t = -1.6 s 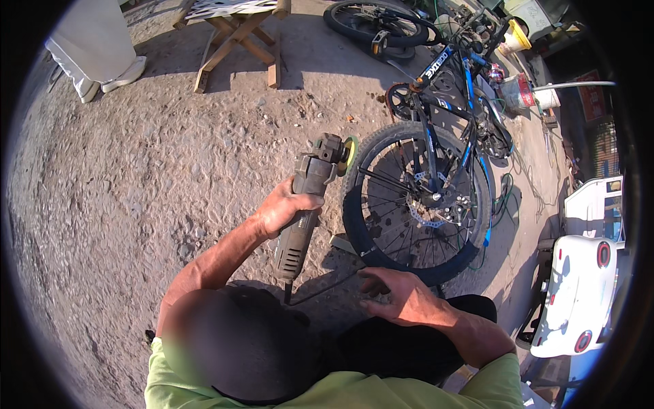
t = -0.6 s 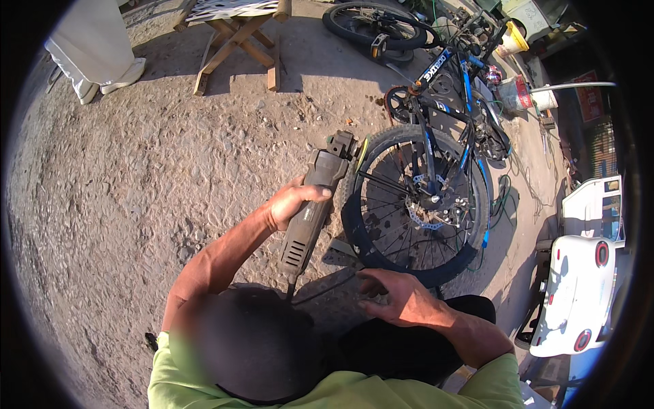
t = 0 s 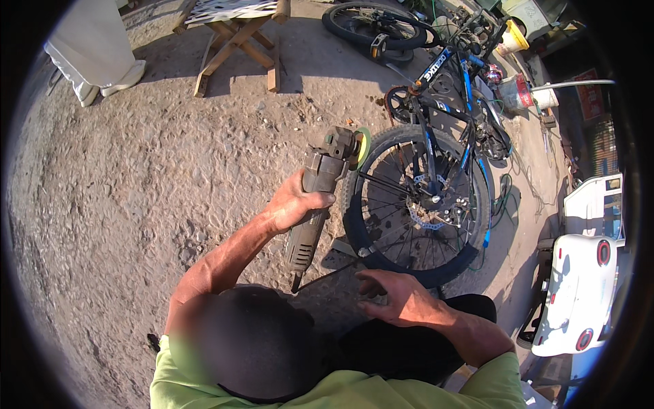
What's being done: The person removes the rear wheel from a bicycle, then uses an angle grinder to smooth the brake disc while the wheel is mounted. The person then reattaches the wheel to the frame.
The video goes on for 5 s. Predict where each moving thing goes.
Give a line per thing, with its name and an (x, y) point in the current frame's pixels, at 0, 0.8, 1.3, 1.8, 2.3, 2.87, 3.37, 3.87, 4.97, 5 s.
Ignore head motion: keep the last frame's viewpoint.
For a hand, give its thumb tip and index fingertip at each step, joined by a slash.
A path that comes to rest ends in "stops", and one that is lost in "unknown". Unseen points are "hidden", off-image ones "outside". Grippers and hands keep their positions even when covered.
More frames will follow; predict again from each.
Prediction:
grey angle grinder with green disc: (319, 196) (315, 191) (321, 203) (319, 199) (331, 216) (340, 217) (346, 222) stops
left hand: (331, 198)/(326, 181) (330, 200)/(311, 176) (336, 215)/(318, 193) (334, 205)/(319, 189) (337, 209)/(338, 199) (346, 211)/(349, 208) (352, 218)/(359, 218) stops

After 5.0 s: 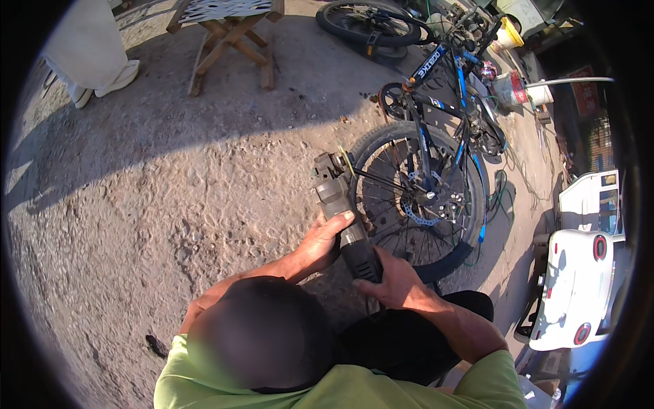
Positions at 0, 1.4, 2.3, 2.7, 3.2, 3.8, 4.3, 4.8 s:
grey angle grinder with green disc: (342, 215) (318, 214) (317, 219) (316, 217) (348, 229) (504, 200) (490, 266) (464, 285)
left hand: (349, 212)/(356, 212) (312, 196)/(331, 203) (300, 190)/(318, 197) (297, 192)/(321, 200) (320, 227)/(338, 204) (338, 234)/(340, 202) (333, 177)/(330, 162) (323, 165)/(315, 158)
right hand: (356, 284)/(368, 250) (355, 282)/(361, 239) (356, 273)/(360, 238) (352, 275)/(355, 239) (335, 276)/(329, 256) (485, 237)/(482, 230) (478, 272)/(476, 279) (453, 289)/(451, 297)

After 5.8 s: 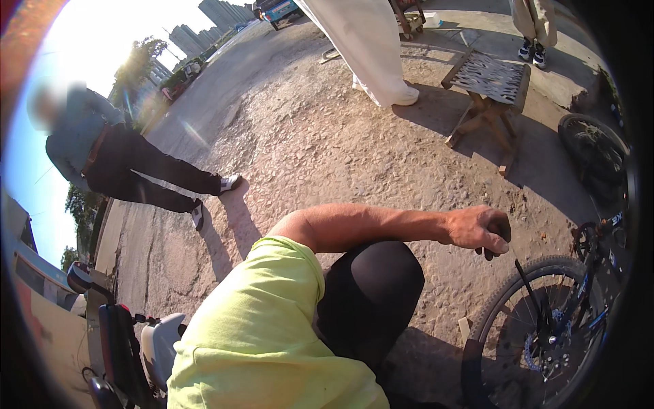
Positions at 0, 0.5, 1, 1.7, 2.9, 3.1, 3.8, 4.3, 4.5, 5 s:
black and blue bicycle: (582, 281) (582, 281) (582, 281) (590, 293) (597, 273) (597, 275) (600, 235) (599, 212) (597, 215) (599, 218)
left hand: (504, 250)/(501, 243) (485, 298)/(498, 272) (455, 290)/(458, 265) (541, 332)/(559, 300) (529, 317)/(537, 292) (521, 313)/(529, 289) (501, 304)/(510, 280) (531, 293)/(536, 268) (526, 295)/(533, 272) (516, 252)/(518, 234)
right hand: (539, 368)/(537, 365) (547, 300)/(535, 290) unknown

